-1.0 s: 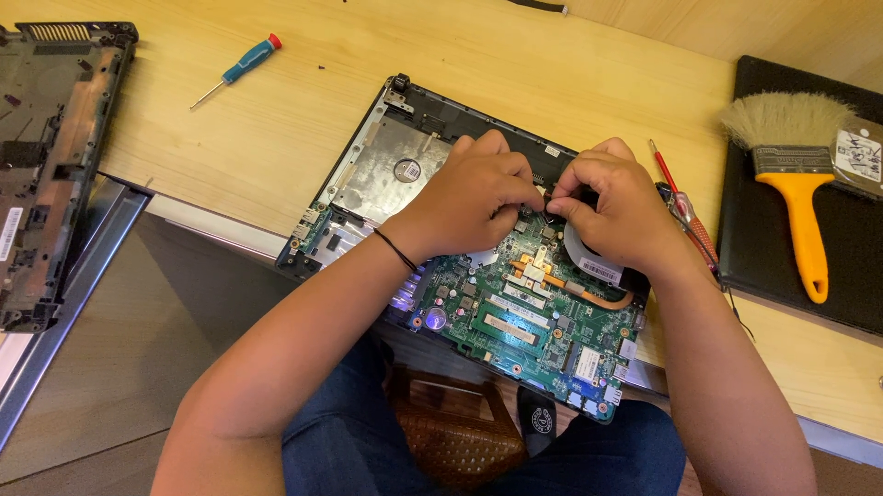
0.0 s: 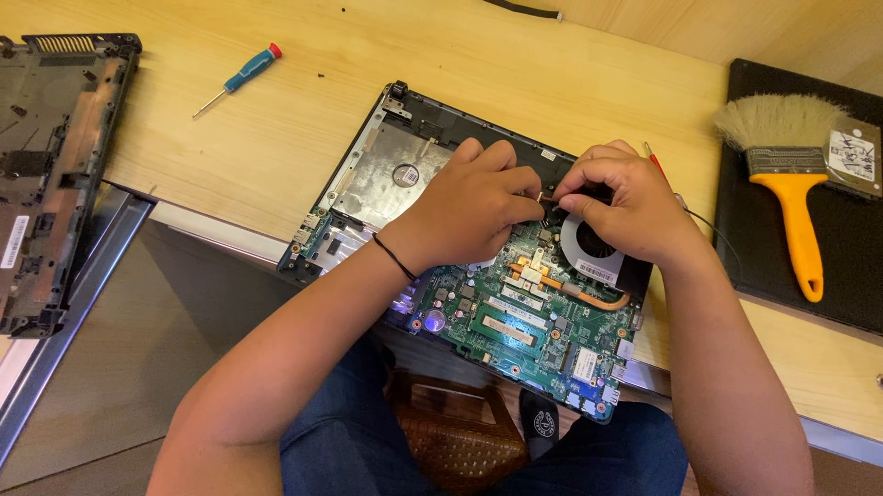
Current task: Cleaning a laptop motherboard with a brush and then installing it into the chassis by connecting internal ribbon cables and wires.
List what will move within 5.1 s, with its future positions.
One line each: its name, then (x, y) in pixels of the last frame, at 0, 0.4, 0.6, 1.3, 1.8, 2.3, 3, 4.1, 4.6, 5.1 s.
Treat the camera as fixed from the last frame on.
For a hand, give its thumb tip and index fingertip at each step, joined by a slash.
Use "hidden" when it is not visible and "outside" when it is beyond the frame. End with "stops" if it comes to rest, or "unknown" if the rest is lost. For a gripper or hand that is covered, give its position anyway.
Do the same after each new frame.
thin black laptop wire: (549, 203) (551, 204) (552, 203) (551, 204) (553, 200) (552, 204) (550, 199) (558, 227) (559, 225) (582, 262)
left hand: (512, 209)/(536, 217) (513, 210)/(540, 209) (511, 208)/(541, 204) (510, 214)/(533, 223) (512, 211)/(540, 201) (512, 216)/(539, 218) (490, 229)/(527, 220) (472, 368)/(484, 366) (469, 367)/(478, 365) (475, 369)/(486, 365)
right hand: (556, 205)/(561, 200) (558, 211)/(564, 208) (556, 210)/(561, 210) (557, 210)/(564, 208) (562, 205)/(568, 204) (559, 209)/(568, 209) (546, 220)/(549, 190) (537, 214)/(546, 185) (553, 232)/(551, 186) (552, 214)/(555, 184)

